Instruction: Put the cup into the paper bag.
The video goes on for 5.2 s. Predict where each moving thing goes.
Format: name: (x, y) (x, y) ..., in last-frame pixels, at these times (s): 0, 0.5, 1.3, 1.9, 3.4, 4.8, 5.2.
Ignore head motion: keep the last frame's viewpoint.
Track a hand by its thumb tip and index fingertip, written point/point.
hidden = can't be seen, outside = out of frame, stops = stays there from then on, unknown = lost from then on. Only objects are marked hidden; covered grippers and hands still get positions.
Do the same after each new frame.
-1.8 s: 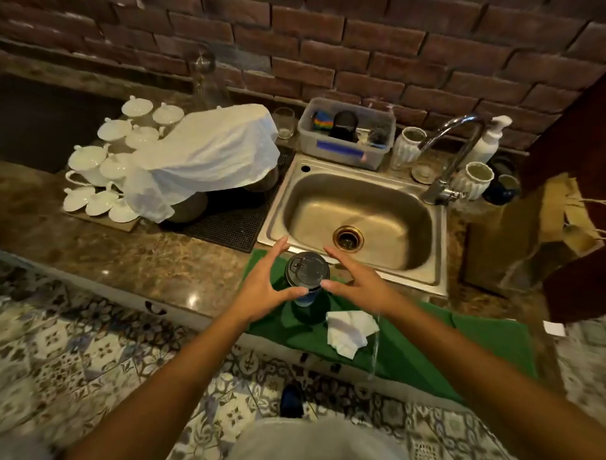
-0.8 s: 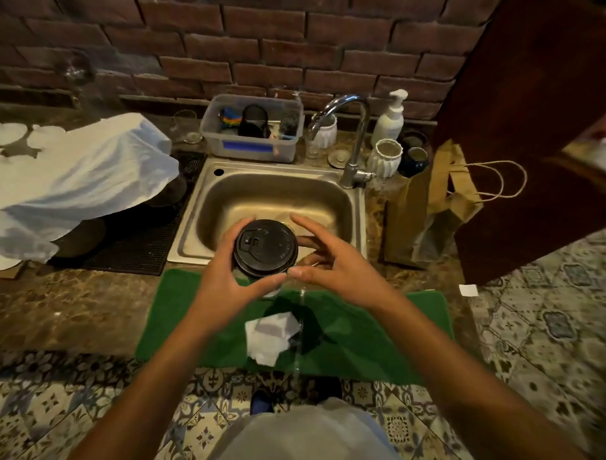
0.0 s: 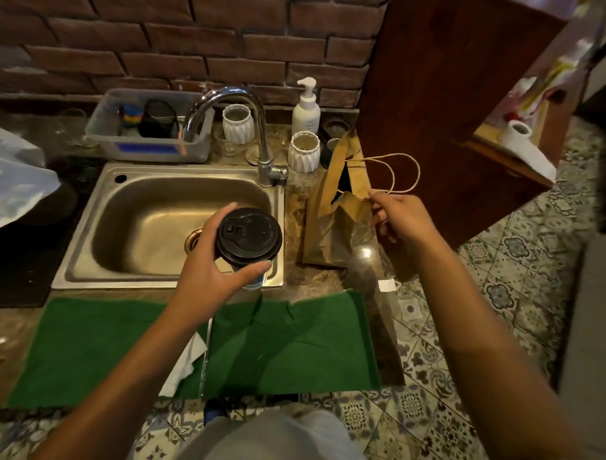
blue paper cup with black lid: (249, 244) (247, 253) (189, 337) (230, 350) (460, 248) (327, 320) (308, 323)
brown paper bag with handles: (338, 207) (334, 205) (312, 276) (321, 308) (321, 324) (321, 330) (308, 338)
left hand: (270, 268)/(240, 205) (265, 274)/(233, 214) (221, 351)/(201, 272) (263, 347)/(228, 259) (306, 306)/(296, 254) (266, 301)/(265, 255) (259, 305)/(256, 261)
right hand: (372, 191)/(368, 213) (358, 192)/(360, 180) (336, 284)/(343, 255) (395, 309)/(383, 303) (404, 254)/(428, 222) (328, 319)/(320, 266) (301, 340)/(300, 245)

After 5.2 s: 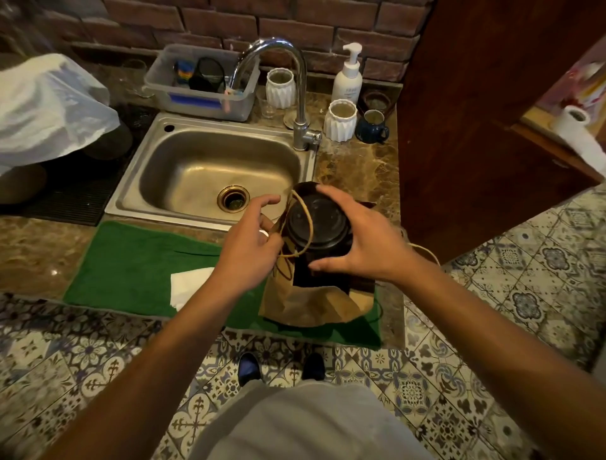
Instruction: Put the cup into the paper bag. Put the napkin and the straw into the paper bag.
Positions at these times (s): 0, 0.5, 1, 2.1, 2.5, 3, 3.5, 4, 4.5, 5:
blue paper cup with black lid: (317, 225) (312, 230) (303, 226) (340, 221) stops
brown paper bag with handles: (317, 273) (320, 257) (317, 250) (345, 235) (337, 232) (337, 229) (339, 216) stops
white paper napkin: (189, 286) (189, 286) (189, 286) (189, 286) (189, 286) (189, 286) (189, 286) (189, 286) (187, 288) (157, 264)
straw in clear wrapper: (217, 293) (217, 293) (217, 293) (217, 293) (217, 293) (217, 293) (217, 293) (217, 293) (221, 278) (216, 264)
left hand: (277, 234)/(279, 194) (277, 225)/(278, 184) (269, 221)/(268, 182) (309, 192)/(306, 162) (319, 189)/(312, 169) (315, 180)/(301, 165) (206, 215)/(199, 189) (178, 278)/(177, 256) (193, 284)/(192, 271) (167, 259)/(169, 247)
right hand: (310, 266)/(321, 184) (319, 255)/(322, 207) (298, 244)/(314, 206) (370, 209)/(403, 227) (358, 203)/(389, 194) (376, 192)/(392, 196) (264, 194)/(277, 176) (219, 280)/(234, 285) (214, 297)/(230, 296) (216, 278)/(221, 280)

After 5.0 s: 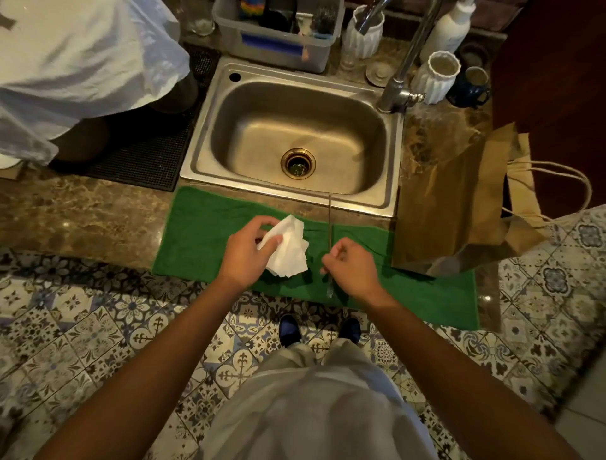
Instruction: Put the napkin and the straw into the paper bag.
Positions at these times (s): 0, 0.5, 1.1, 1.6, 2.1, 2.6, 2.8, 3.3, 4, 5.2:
brown paper bag with handles: (464, 209) (464, 209) (464, 209) (467, 215) (462, 220) (453, 227) (463, 217) (470, 219) (460, 221) (462, 217)
white paper napkin: (286, 247) (482, 231) outside outside (593, 182) (550, 188) (520, 204) (508, 204) (487, 205) (482, 203)
straw in clear wrapper: (330, 245) (522, 154) outside outside (584, 173) (552, 161) (525, 170) (532, 161) (486, 164) (510, 148)
left hand: (278, 237)/(277, 224) (431, 210)/(455, 150) (567, 169)/(548, 121) (490, 189)/(483, 131) (471, 188)/(460, 141) (459, 189)/(448, 143) (462, 183)/(451, 137) (462, 187)/(449, 141) (458, 187)/(446, 140) (453, 188)/(442, 136)
right hand: (327, 259)/(332, 261) (504, 195)/(481, 173) outside outside (563, 180)/(554, 179) (531, 194)/(517, 187) (510, 210)/(503, 218) (507, 202)/(533, 210) (483, 203)/(508, 207) (497, 187)/(499, 187)

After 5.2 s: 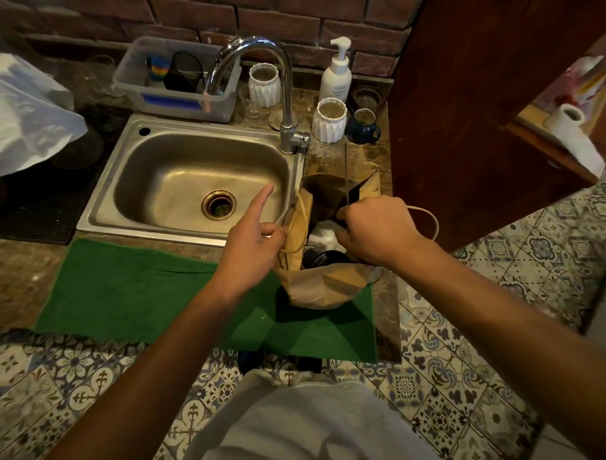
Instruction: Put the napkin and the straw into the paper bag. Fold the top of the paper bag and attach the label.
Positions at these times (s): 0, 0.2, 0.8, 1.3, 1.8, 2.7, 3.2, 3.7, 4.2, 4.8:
brown paper bag with handles: (327, 251) (327, 251) (324, 247) (313, 243) (318, 250) (312, 250) (319, 254) (315, 264) (315, 266) (319, 281)
left hand: (287, 227)/(270, 181) (289, 229)/(272, 182) (282, 220)/(266, 179) (283, 212)/(274, 180) (296, 193)/(290, 181) (281, 229)/(276, 198) (307, 253)/(289, 194) (273, 241)/(293, 214) (272, 231)/(290, 215) (268, 231)/(281, 210)
right hand: (337, 222)/(347, 222) (335, 225)/(327, 214) (355, 197)/(353, 182) (353, 226)/(350, 236) (332, 236)/(325, 236) (317, 228)/(314, 228) (313, 228)/(309, 225) (316, 241)/(308, 235) (346, 226)/(356, 187) (362, 227)/(347, 201)

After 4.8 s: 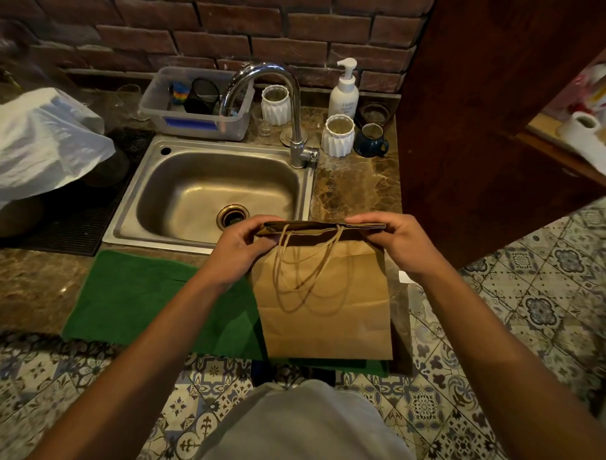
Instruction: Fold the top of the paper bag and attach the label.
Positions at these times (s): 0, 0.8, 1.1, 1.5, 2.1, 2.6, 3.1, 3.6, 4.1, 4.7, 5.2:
brown paper bag with handles: (324, 289) (322, 261) (328, 266) (331, 266) (331, 267) (331, 269) (331, 278) (328, 286) (329, 288) (320, 285) (324, 291)
left hand: (275, 241)/(286, 221) (275, 225)/(293, 232) (312, 256)/(305, 244) (312, 248)/(311, 236) (315, 245)/(314, 239) (313, 253)/(308, 243) (306, 267)/(301, 242) (297, 246)/(303, 239) (292, 250)/(301, 238) (321, 266)/(307, 258) (321, 255)/(308, 260)
right hand: (367, 236)/(351, 212) (370, 244)/(357, 241) (366, 244)/(357, 240) (362, 251)/(355, 235) (374, 249)/(383, 247) (348, 257)/(359, 234) (332, 260)/(347, 253) (333, 261)/(349, 251) (325, 248)/(322, 247) (312, 254)/(320, 247) (323, 262)/(333, 258)

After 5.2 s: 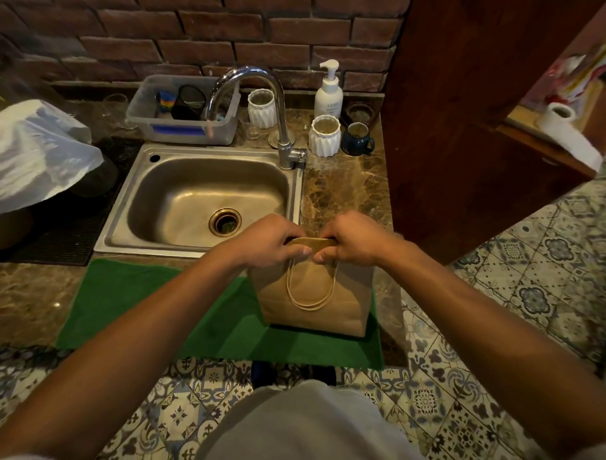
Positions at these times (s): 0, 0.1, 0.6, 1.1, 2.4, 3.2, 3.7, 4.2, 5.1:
brown paper bag with handles: (314, 286) (313, 283) (314, 273) (320, 266) (324, 265) (333, 245) (336, 243) (336, 242) (331, 244)
small white label: (396, 272) (396, 272) (396, 272) (396, 272) (399, 250) (311, 236) (308, 237) (310, 236) (300, 249)
left hand: (310, 251)/(297, 256) (307, 247)/(295, 254) (299, 239)/(293, 254) (299, 235)/(294, 252) (302, 236)/(300, 254) (293, 241)/(302, 247) (296, 240)/(306, 246) (294, 238)/(306, 250) (288, 235)/(302, 238)
right hand: (312, 258)/(322, 254) (314, 254)/(329, 250) (383, 205)/(388, 201) (403, 258)/(408, 270) (403, 244)/(403, 253) (306, 232)/(307, 239) (302, 232)/(306, 238) (304, 232)/(309, 243) (290, 231)/(317, 258)

